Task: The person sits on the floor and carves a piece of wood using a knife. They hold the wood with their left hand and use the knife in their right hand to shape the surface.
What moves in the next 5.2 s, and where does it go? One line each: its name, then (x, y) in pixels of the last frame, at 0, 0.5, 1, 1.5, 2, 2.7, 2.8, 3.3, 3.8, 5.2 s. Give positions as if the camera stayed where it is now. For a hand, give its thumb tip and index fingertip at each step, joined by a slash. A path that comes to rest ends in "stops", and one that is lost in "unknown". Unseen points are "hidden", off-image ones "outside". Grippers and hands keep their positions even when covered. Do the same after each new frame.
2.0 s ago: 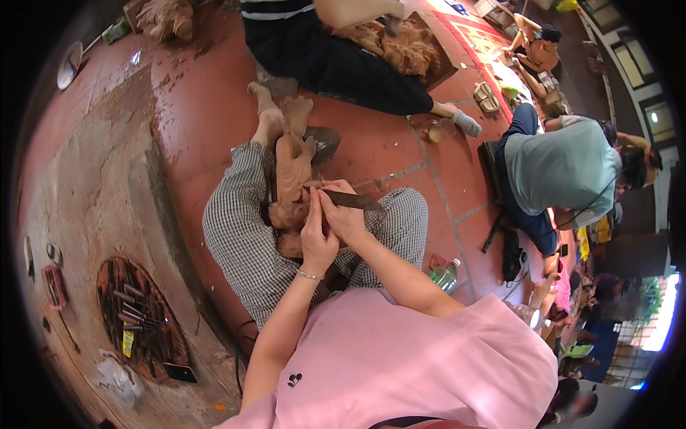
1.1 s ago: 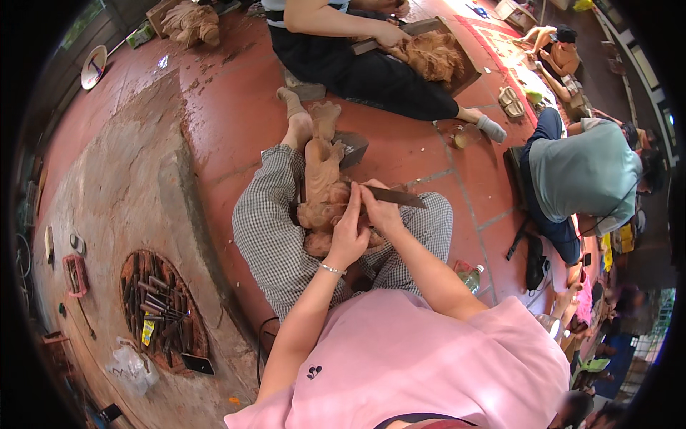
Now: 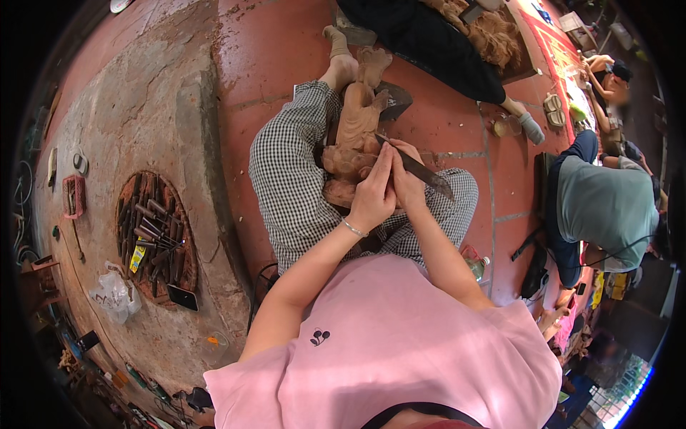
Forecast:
flat steel carving knife: (416, 168) (432, 174) (418, 162) (411, 106) (408, 98) (406, 96) (407, 95) (404, 92) (404, 92) (437, 160)
carved wooden statue: (357, 135) (358, 133) (357, 132) (367, 143) (369, 142) (370, 145) (370, 142) (370, 143) (371, 143) (366, 139)
left hand: (389, 183)/(390, 144) (390, 185)/(389, 151) (379, 179)/(382, 154) (374, 141)/(372, 134) (377, 134)/(375, 131) (376, 135)/(375, 132) (375, 132)/(373, 128) (374, 134)/(370, 130) (373, 133)/(369, 130) (344, 139)/(336, 128)
right hand: (393, 150)/(392, 145) (414, 151)/(407, 152) (393, 151)/(393, 148) (387, 125)/(387, 126) (387, 128)/(385, 121) (386, 129)/(384, 122) (385, 124)/(384, 119) (382, 126)/(381, 115) (381, 124)/(380, 115) (413, 147)/(411, 151)

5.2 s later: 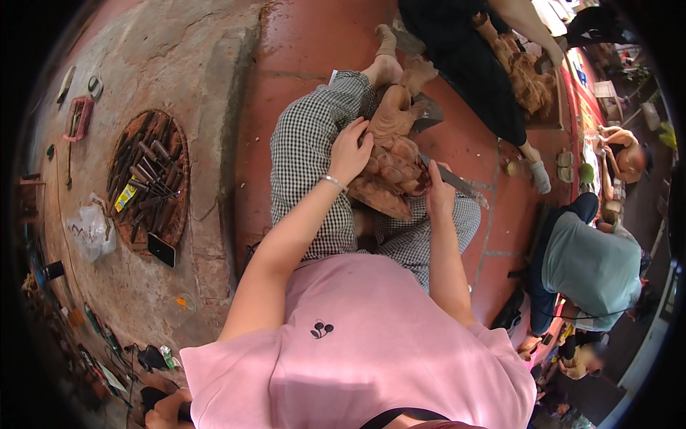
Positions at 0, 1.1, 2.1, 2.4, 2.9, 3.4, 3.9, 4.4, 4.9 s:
flat steel carving knife: (452, 180) (459, 196) (455, 223) (447, 221) (447, 219) (448, 220) (448, 219) (450, 232) (427, 210)
left hand: (371, 135)/(366, 122) (366, 119)/(361, 122) (332, 115)/(335, 73) (331, 95)/(325, 77) (331, 88)/(323, 84) (315, 79)/(309, 79) (312, 124)/(303, 131) (371, 221)/(378, 195) (381, 232)/(396, 197)
right hand: (433, 162)/(430, 165) (452, 176)/(446, 167) (450, 202)/(443, 194) (442, 200)/(434, 192) (440, 200)/(433, 191) (440, 200)/(433, 191) (441, 199)/(434, 191) (439, 210)/(432, 202) (404, 203)/(400, 200)

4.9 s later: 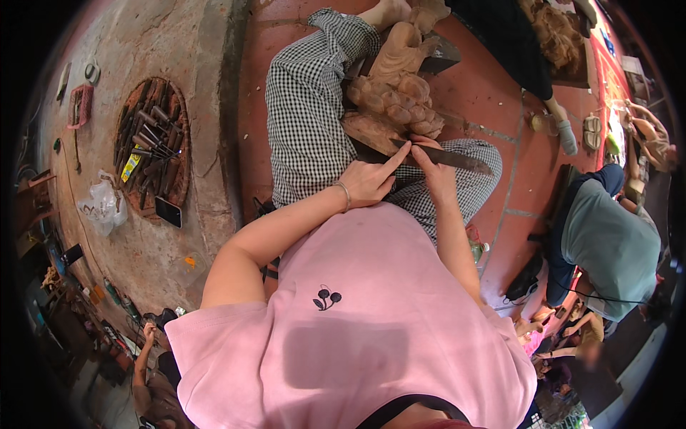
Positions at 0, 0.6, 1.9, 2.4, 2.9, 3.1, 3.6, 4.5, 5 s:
flat steel carving knife: (442, 157) (447, 142) (428, 146) (420, 138) (428, 139) (428, 137) (442, 155) (447, 159) (438, 149)
left hand: (391, 180)/(407, 140) (414, 185)/(409, 132) (402, 180)/(403, 133) (398, 177)/(401, 131) (397, 174)/(401, 128) (396, 168)/(408, 133) (385, 151)/(387, 134) (402, 190)/(420, 172) (403, 196)/(422, 152)
right hand: (415, 148)/(412, 145) (423, 135)/(420, 134) (413, 139)/(410, 139) (409, 134)/(407, 135) (405, 129)/(403, 132) (407, 130)/(405, 133) (432, 145)/(428, 146) (431, 153)/(424, 151) (423, 148)/(416, 148)

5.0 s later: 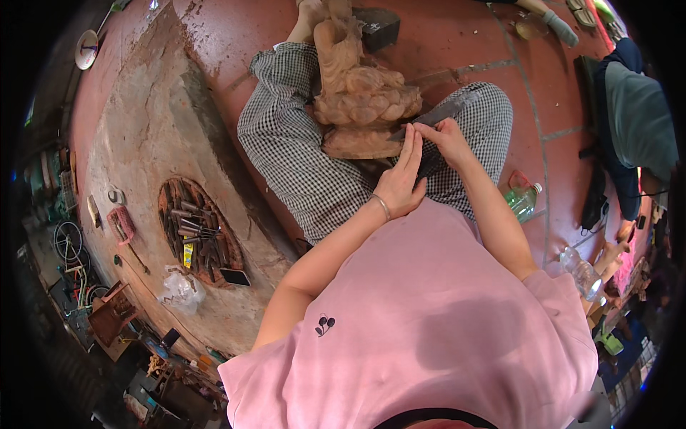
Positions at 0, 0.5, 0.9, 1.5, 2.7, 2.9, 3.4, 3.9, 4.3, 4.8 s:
flat steel carving knife: (431, 118) (432, 113) (429, 101) (436, 101) (439, 124) (436, 125) (429, 119) (436, 124) (435, 120) (431, 117)
left hand: (420, 182)/(415, 131) (430, 177)/(415, 124) (433, 174)/(411, 119) (432, 176)/(411, 121) (425, 168)/(416, 127) (424, 170)/(418, 128) (428, 165)/(417, 121) stops
right hand: (415, 125)/(410, 128) (416, 118)/(414, 125) (410, 113)/(421, 129) (412, 116)/(420, 133) (426, 125)/(415, 121) (425, 126)/(418, 122) (424, 120)/(421, 119) stops

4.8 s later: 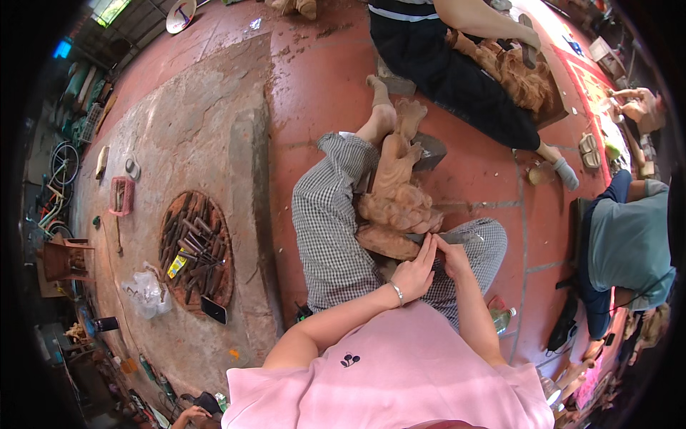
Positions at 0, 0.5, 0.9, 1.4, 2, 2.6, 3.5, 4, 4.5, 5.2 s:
flat steel carving knife: (443, 238) (445, 240) (443, 239) (442, 238) (442, 238) (447, 241) (462, 248) (454, 239) (452, 227) (453, 230)
left hand: (428, 274)/(432, 238) (427, 277)/(431, 242) (428, 274)/(432, 242) (427, 276)/(432, 244) (426, 274)/(434, 244) (424, 271)/(430, 251) (420, 280)/(425, 273) (421, 281)/(421, 238) (432, 274)/(425, 230) (438, 272)/(426, 228)
right hand: (436, 236)/(433, 235) (436, 236)/(433, 237) (436, 236)/(434, 237) (436, 235)/(434, 238) (435, 235)/(433, 238) (440, 235)/(438, 238) (450, 241)/(447, 242) (438, 239)/(437, 238) (437, 233)/(438, 227) (440, 231)/(437, 228)

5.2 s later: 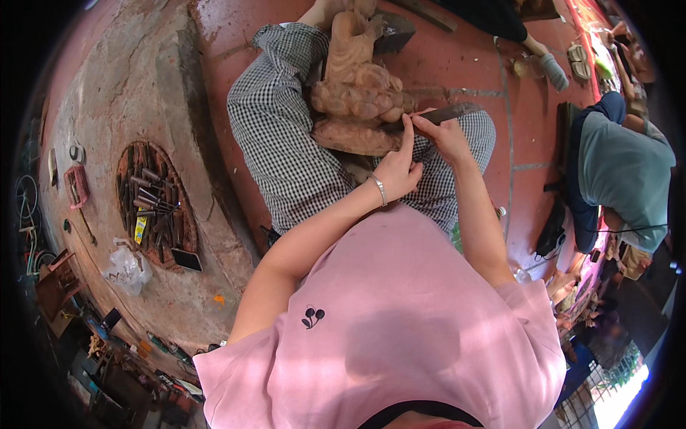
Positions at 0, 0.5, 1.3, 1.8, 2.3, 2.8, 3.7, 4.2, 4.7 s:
flat steel carving knife: (431, 118) (438, 129) (435, 134) (414, 122) (410, 118) (412, 128) (408, 116) (410, 124) (413, 118)
left hand: (418, 168)/(398, 117) (416, 168)/(411, 118) (398, 148)/(403, 124) (391, 145)/(395, 112) (395, 139)/(398, 104) stops
right hand: (415, 119)/(411, 116) (421, 124)/(417, 121) (428, 123)/(428, 111) (412, 134)/(413, 102) (412, 131)/(404, 105) (415, 136)/(409, 113) (412, 127)/(404, 106) (416, 133)/(407, 115) (416, 127)/(408, 109)

